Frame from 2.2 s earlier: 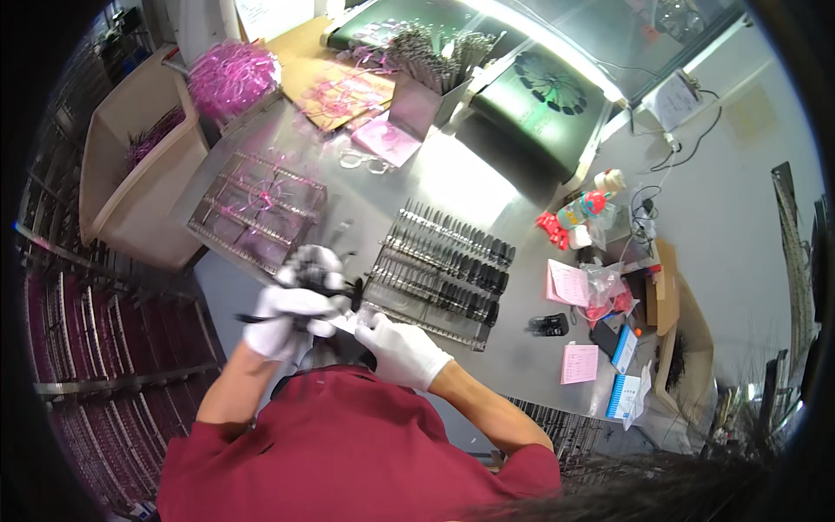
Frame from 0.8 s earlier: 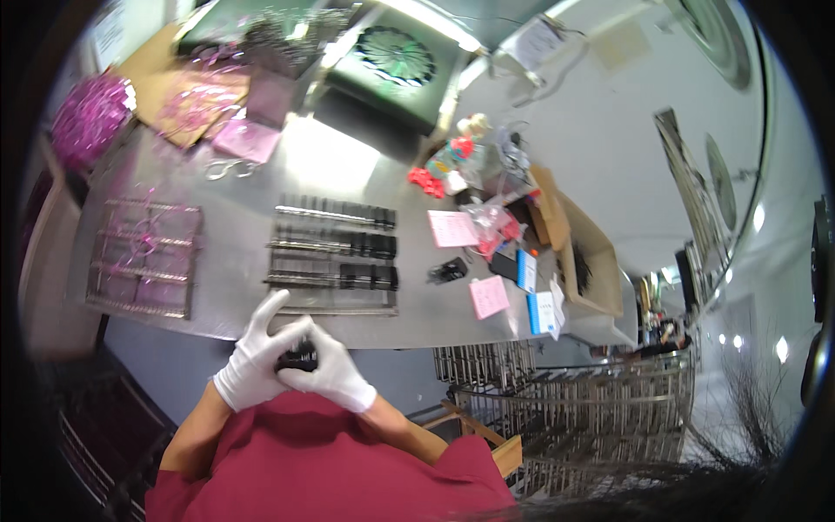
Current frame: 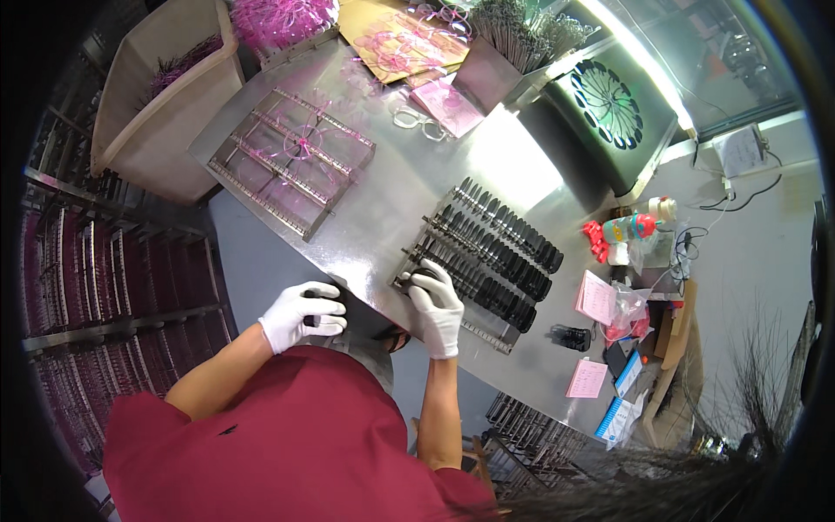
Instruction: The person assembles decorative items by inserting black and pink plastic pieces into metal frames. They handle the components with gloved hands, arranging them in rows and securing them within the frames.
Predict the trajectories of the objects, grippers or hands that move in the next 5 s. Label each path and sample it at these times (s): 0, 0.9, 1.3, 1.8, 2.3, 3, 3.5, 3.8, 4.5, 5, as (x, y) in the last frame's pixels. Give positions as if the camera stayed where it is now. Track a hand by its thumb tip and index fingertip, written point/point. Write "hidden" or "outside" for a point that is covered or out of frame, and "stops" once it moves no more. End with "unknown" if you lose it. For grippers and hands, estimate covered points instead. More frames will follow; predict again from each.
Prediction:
stack of black lenses: (420, 279) (462, 322) (498, 368) (467, 330) (487, 338) (495, 337) hidden hidden hidden hidden
left hand: (333, 304)/(335, 293) (363, 326)/(357, 299) (495, 388)/(475, 313) (408, 311)/(432, 288) (418, 325)/(446, 311) (464, 340)/(490, 336) (485, 337)/(507, 327) (488, 337)/(506, 328) (493, 325)/(519, 320) (499, 10)/(485, 1)
right hand: (414, 290)/(414, 278) (460, 346)/(483, 312) (491, 375)/(506, 350) (451, 335)/(461, 308) (490, 354)/(510, 329) (484, 339)/(504, 327) (511, 343)/(505, 341) (510, 342)/(506, 348) (521, 356)/(519, 356) (508, 369)/(505, 368)

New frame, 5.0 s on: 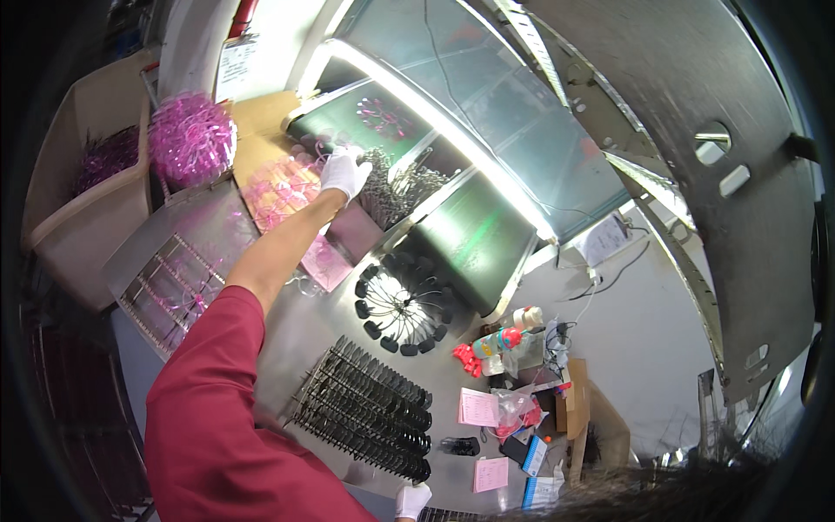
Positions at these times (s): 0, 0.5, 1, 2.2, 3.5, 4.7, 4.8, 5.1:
metal rack with black lenses: (364, 407) (367, 413) (380, 402) (373, 396) (330, 417) (418, 349) (455, 361) (631, 447)
thin metal rod: hidden (315, 207) (253, 336) (291, 415) hidden hidden hidden hidden
left hand: (366, 164)/(357, 153) (308, 164)/(307, 171) (223, 278)/(225, 280) (260, 402)/(261, 399) (253, 429)/(256, 416) (357, 408)/(367, 418) (389, 436)/(406, 459) (633, 294)/(762, 294)
right hand: (408, 481)/(406, 481) (417, 484)/(414, 483) (435, 462)/(434, 467) (431, 448)/(431, 445) (471, 373)/(476, 378) (384, 430)/(388, 423) (433, 440)/(426, 443) (671, 492)/(652, 491)

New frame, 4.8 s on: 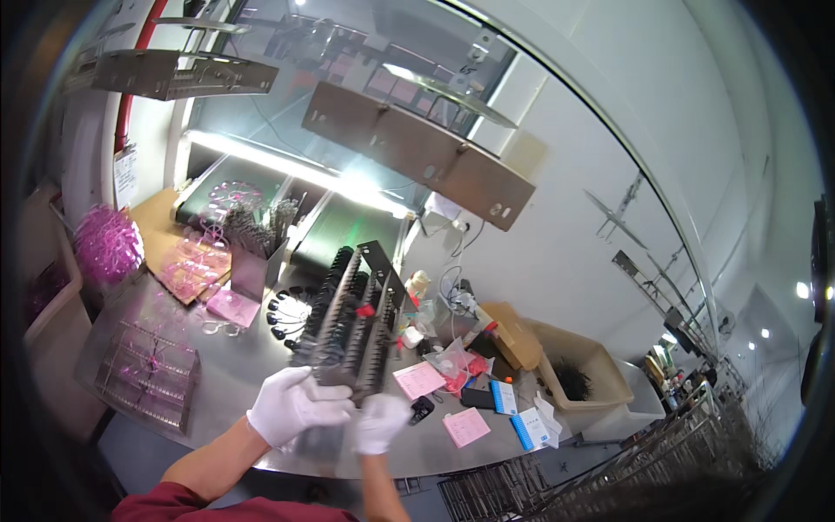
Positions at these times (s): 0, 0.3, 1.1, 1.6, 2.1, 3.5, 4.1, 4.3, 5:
metal rack with black lenses: (351, 321) (535, 319) (573, 244) hidden hidden hidden hidden hidden hidden
empty metal rack: (417, 153) (417, 153) (293, 371) (294, 435) (237, 388) stops
wheel of black lenses: (292, 315) (292, 315) (292, 315) (311, 330) (286, 377) (249, 360) stops
pink lens sprue wheels: (154, 364) (154, 364) (154, 364) (154, 364) (154, 364) (56, 367) (117, 372) (117, 374) (77, 343)
left hand: (308, 374)/(328, 388) (356, 177)/(406, 117) (256, 409)/(241, 362) (266, 476)/(247, 450) (146, 391)/(144, 381) (49, 350)/(54, 330) (92, 356)/(109, 335) (91, 358)/(106, 334) (60, 327)/(67, 306)
right hand: (371, 396)/(369, 403) (623, 338)/(606, 351) (624, 278)/(617, 278) (321, 342)/(326, 334) (354, 399)/(357, 394) (181, 395)/(186, 368) (116, 384)/(109, 344) (123, 382)/(116, 348) (111, 366)/(101, 352)

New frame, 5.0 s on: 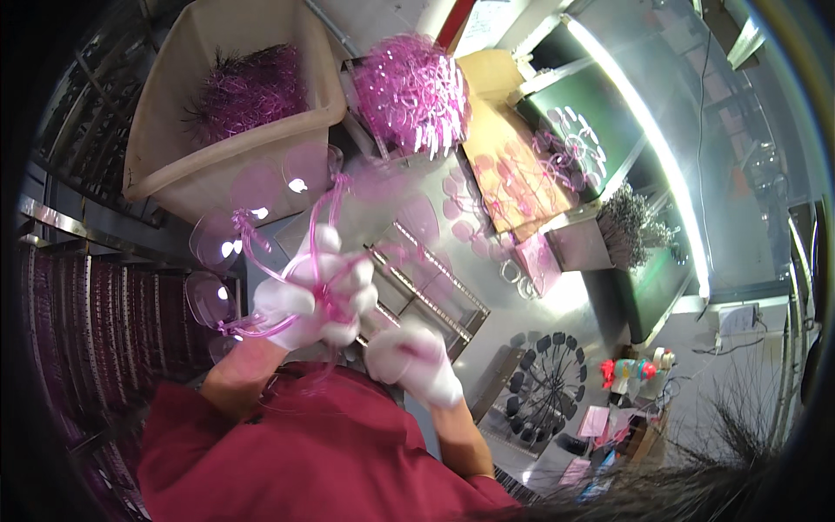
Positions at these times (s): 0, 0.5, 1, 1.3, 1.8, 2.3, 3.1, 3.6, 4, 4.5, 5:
pink lens sprue wheels: (322, 295) (327, 346) (327, 332) (356, 344) (294, 184) (224, 221) hidden hidden hidden hidden hidden
stack of pink lenses: hidden (447, 388) (456, 399) (422, 397) (422, 337) (434, 333) (387, 334) (400, 294) (393, 295) (406, 290) (390, 287)
left hand: (301, 304)/(322, 244) (314, 380)/(337, 350) (330, 390)/(363, 379) (367, 370)/(410, 354) (338, 234)/(334, 200) (252, 232)/(181, 212) (396, 364)/(417, 258) (406, 322)/(429, 279) (396, 336)/(412, 295) (401, 330)/(422, 292) (384, 312)/(403, 284)
right hand: (395, 364)/(383, 339) (453, 392)/(444, 371) (464, 407)/(469, 393) (431, 431)/(401, 378) (442, 329)/(417, 311) (379, 337)/(381, 298) (368, 345)/(382, 308) (387, 346)/(425, 279) (366, 350)/(390, 303) (369, 343)/(394, 290) (364, 334)/(380, 285)

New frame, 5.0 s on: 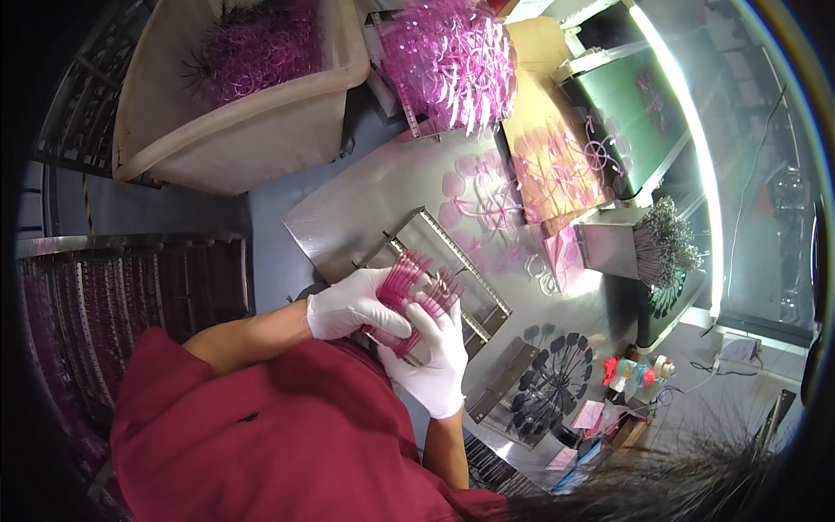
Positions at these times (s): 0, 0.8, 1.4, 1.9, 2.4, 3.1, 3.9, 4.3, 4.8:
stack of pink lenses: (415, 300) (415, 251) (407, 262) (447, 316) (435, 284) (437, 288) (421, 265) stops
pink lens sprue wheels: (487, 206) (487, 206) (487, 206) (487, 206) (487, 206) (487, 206) (487, 206) (500, 205) (553, 177)
left hand: (408, 332)/(429, 296) (324, 261)/(327, 244) (305, 257)/(309, 244) (445, 368)/(434, 273) (382, 282)/(421, 261) (397, 298)/(437, 264) (386, 309)/(416, 278) (380, 357)/(372, 348) (375, 366)/(368, 360)
right hand: (382, 346)/(405, 302) (397, 263)/(419, 233) (398, 290)/(423, 258) (398, 359)/(428, 320) (416, 293)/(435, 269) (411, 310)/(436, 284) (512, 242)/(519, 245) (510, 232)/(514, 230) (556, 211)/(562, 212)

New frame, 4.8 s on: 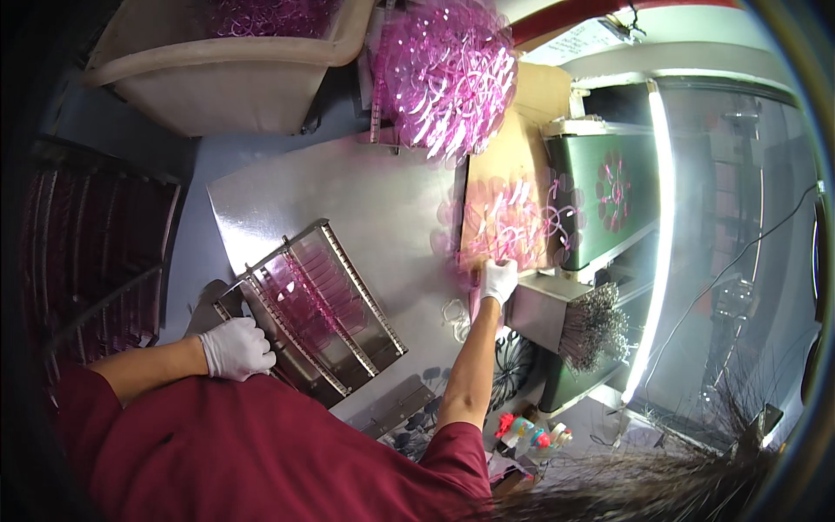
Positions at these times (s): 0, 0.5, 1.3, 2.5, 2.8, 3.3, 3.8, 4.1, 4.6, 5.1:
pink lens sprue wheels: (502, 228) (415, 336) (216, 441) (218, 476) (228, 442) (186, 486) (193, 470) (224, 374) (172, 259) hidden
stack of pink lenses: hidden hidden hidden (415, 513) (334, 521) (318, 494) (277, 521) (378, 481) (280, 438) (296, 410)
left hand: (262, 369)/(256, 360) (353, 344)/(380, 321) (208, 397)/(201, 326) (224, 447)/(249, 441) (207, 441)/(254, 451) (223, 415)/(275, 405) (227, 418)/(270, 427) (245, 352)/(270, 341) (196, 253)/(85, 143) (287, 445)/(344, 372)
right hand: (493, 260)/(500, 263) (419, 347)/(432, 332) (309, 493)/(292, 447) (363, 498)/(373, 487) outside/(282, 503) (306, 518)/(295, 474) (281, 491)/(280, 495) (319, 455)/(338, 448) (241, 432)/(258, 411) (305, 418)/(323, 408)

